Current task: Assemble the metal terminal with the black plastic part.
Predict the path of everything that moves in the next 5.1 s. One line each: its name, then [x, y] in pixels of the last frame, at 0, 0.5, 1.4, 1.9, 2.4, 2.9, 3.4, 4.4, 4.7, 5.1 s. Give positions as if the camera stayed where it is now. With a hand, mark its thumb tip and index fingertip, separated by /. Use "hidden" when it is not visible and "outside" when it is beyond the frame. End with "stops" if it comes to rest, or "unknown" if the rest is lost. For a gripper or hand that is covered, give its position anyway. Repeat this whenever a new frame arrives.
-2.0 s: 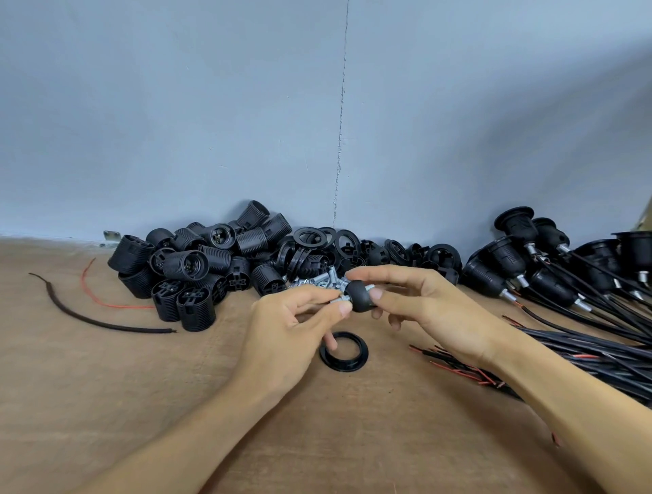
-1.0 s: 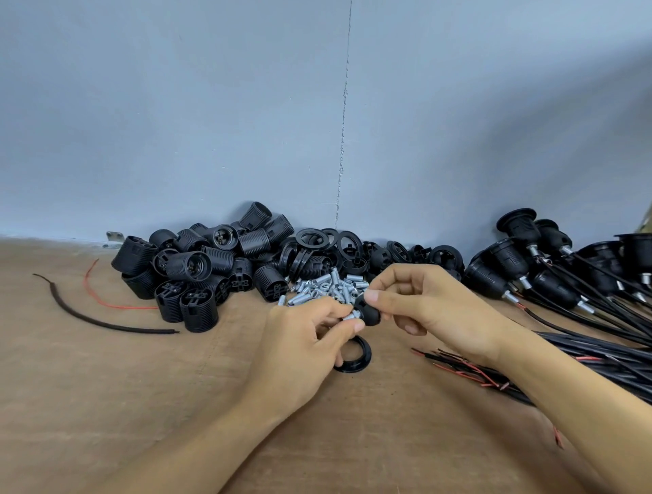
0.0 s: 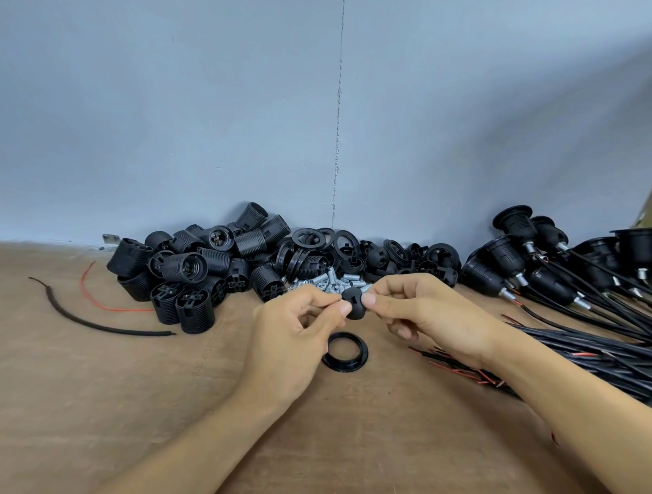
small black dome cap: [354, 303] [364, 299] [355, 301] [356, 304] [356, 293] [369, 309] [358, 309] [359, 318] [344, 306] [336, 310]
silver threaded metal tube: hidden hidden hidden hidden [343, 296] [357, 310] [347, 308] [346, 331] [332, 321] hidden
black cable with red and black leads: hidden hidden hidden hidden hidden hidden hidden [451, 356] [369, 278] [399, 315]
left hand: [343, 304]/[346, 304] [345, 296]/[352, 307] [340, 293]/[345, 313] [341, 291]/[347, 308] [341, 289]/[346, 307] [354, 307]/[355, 330] [342, 297]/[345, 320] [371, 335]/[367, 308] [353, 326]/[361, 294] [368, 295]/[369, 306]
right hand: [360, 297]/[374, 316] [364, 293]/[368, 314] [359, 286]/[370, 317] [361, 286]/[368, 316] [361, 293]/[353, 281] [364, 275]/[379, 326] [352, 280]/[364, 326] [416, 352]/[419, 345] [367, 283]/[371, 283] [363, 269]/[363, 272]

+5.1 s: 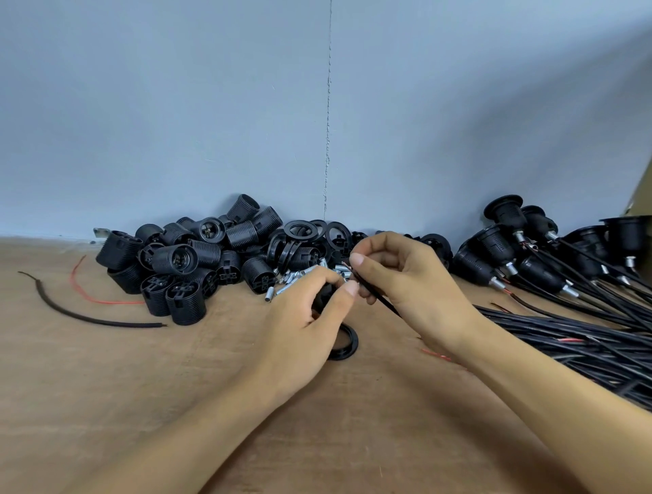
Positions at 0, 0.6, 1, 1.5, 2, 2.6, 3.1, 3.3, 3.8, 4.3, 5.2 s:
small black dome cap: [325, 298] [313, 293] [306, 297] [309, 295] [315, 295] [332, 306] [305, 293] [311, 294] [344, 302] [321, 287] [338, 307]
black cable with red and black leads: [387, 304] [398, 307] [395, 316] [399, 322] [400, 321] [423, 340] [381, 313] [365, 306] [294, 298] [263, 291] [268, 259]
left hand: [356, 284]/[358, 294] [343, 291]/[336, 282] [335, 316]/[323, 284] [338, 305]/[331, 285] [337, 304]/[338, 286] [328, 313]/[348, 290] [307, 302]/[320, 269] [311, 306]/[324, 271] [337, 318]/[363, 265] [324, 302]/[335, 261] [339, 300]/[355, 285]
right hand: [352, 259]/[351, 261] [359, 270]/[373, 309] [354, 309]/[344, 329] [353, 307]/[344, 331] [349, 303]/[339, 327] [334, 301]/[350, 320] [356, 277]/[352, 299] [368, 304]/[356, 305] [352, 243]/[336, 272] [357, 307]/[353, 312] [360, 310]/[337, 293]

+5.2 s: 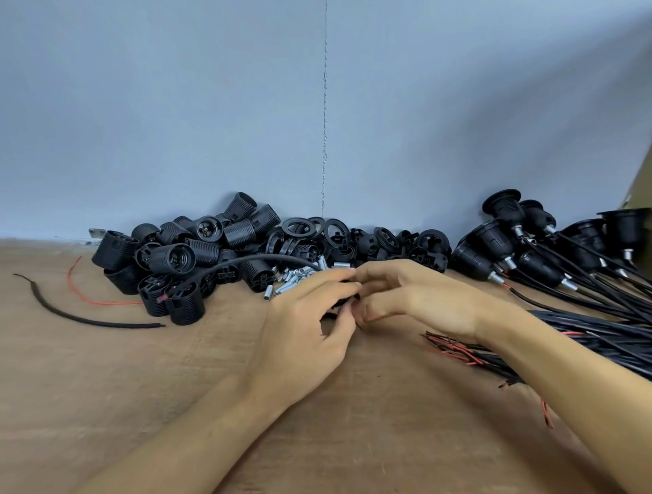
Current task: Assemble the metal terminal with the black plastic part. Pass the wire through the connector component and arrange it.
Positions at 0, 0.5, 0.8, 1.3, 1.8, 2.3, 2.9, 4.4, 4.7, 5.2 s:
small black dome cap: [338, 305] [345, 296] [349, 291] [356, 281] [346, 278] [347, 286] [347, 283] [365, 301] stops
silver threaded metal tube: hidden hidden hidden [372, 274] [362, 276] [365, 286] [360, 282] hidden hidden hidden
black cable with red and black leads: [267, 257] [322, 246] [354, 211] [401, 224] [432, 229] [416, 287] hidden [463, 306] [468, 307] [474, 309]
black threaded lamp socket body: [256, 273] [256, 273] [256, 273] [256, 273] [256, 273] [256, 273] [256, 273] [261, 272] [260, 271] [259, 259]
left hand: [340, 297]/[355, 282] [367, 321]/[384, 323] [377, 316]/[389, 310] [363, 299]/[367, 263] [344, 295]/[350, 255] [344, 301]/[354, 262] [352, 297]/[358, 263] [278, 276]/[270, 255] [261, 279]/[258, 253] [266, 271]/[249, 236]
right hand: [360, 307]/[337, 291] [334, 274]/[328, 293] [360, 237]/[346, 260] [383, 230]/[375, 246] [414, 227]/[431, 271] [380, 258]/[408, 293] [364, 243]/[373, 266] [356, 302]/[346, 303] [351, 305]/[346, 306] [349, 294]/[351, 301]

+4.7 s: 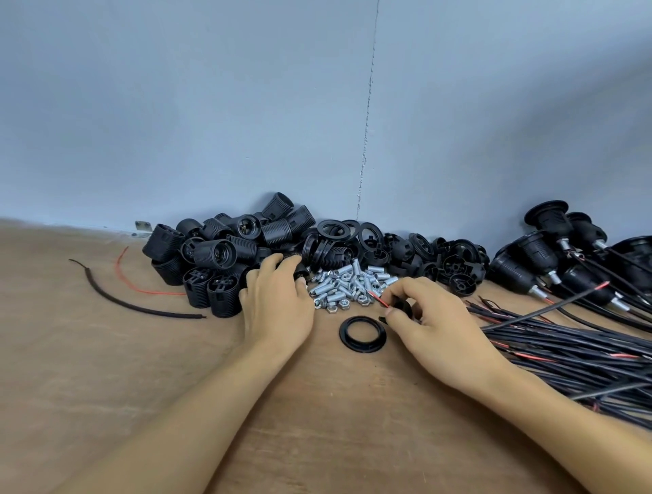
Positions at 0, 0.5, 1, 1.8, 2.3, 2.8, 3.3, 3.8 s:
small black dome cap: [400, 308] [403, 303] [415, 301] [433, 299] [432, 292] [434, 292] [434, 294] [428, 302]
black cable with red and black leads: [514, 320] [521, 323] [407, 312] [404, 289] [408, 283] [410, 282] [410, 283] [403, 292]
black threaded lamp socket body: [295, 270] [297, 258] [375, 275] [372, 294] [364, 288] [365, 290] [365, 291] [363, 297]
left hand: [297, 277]/[294, 252] [303, 270]/[288, 236] [375, 292]/[375, 252] [366, 284]/[382, 270] [378, 303]/[370, 266] [378, 310]/[373, 269] [379, 309]/[374, 267] [381, 314]/[376, 267]
right hand: [388, 309]/[384, 310] [387, 298]/[390, 305] [418, 303]/[421, 311] [400, 293]/[400, 297] [397, 288]/[395, 292] [393, 287]/[397, 292] [393, 290]/[398, 295] [393, 296]/[393, 300]

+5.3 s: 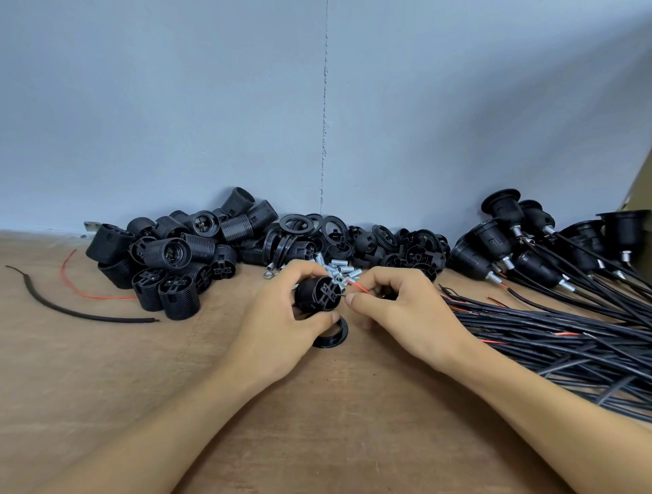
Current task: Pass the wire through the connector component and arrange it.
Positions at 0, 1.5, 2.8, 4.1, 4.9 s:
small black dome cap: [387, 293] [381, 310] stops
left hand: [338, 318]/[332, 278] [337, 324]/[336, 288] [342, 322]/[339, 295] [341, 322]/[334, 305] [345, 323]/[341, 301]
right hand: [349, 297]/[351, 305] [346, 307]/[352, 318] stops

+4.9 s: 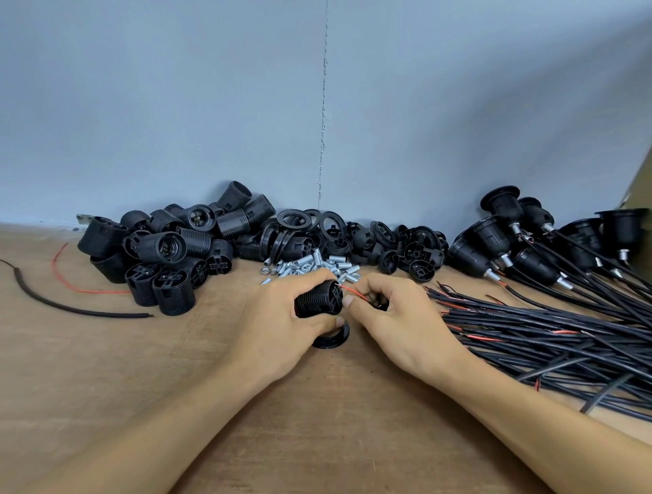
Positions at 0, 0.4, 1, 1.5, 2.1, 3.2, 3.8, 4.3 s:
small black dome cap: [379, 301] [379, 301] [378, 302] [376, 327] [374, 331] [384, 310] [379, 312] [379, 312]
black cable with red and black leads: [359, 294] [360, 293] [359, 295] [340, 277] [339, 279] [338, 292] stops
black threaded lamp socket body: [319, 299] [320, 300] [321, 299] [316, 285] [317, 288] [316, 288] [320, 301] [321, 303]
left hand: [343, 319]/[338, 297] [344, 319]/[338, 297] [344, 320]/[337, 301] [339, 304]/[329, 267] [343, 304]/[330, 271] [323, 304]/[336, 264] [334, 320]/[344, 278] [340, 321]/[347, 282]
right hand: [345, 295]/[351, 313] [348, 295]/[354, 315] [348, 295]/[354, 314] [344, 282]/[341, 286] [345, 284]/[340, 284] [347, 296]/[338, 292] [347, 300]/[347, 307] [347, 298]/[348, 307]

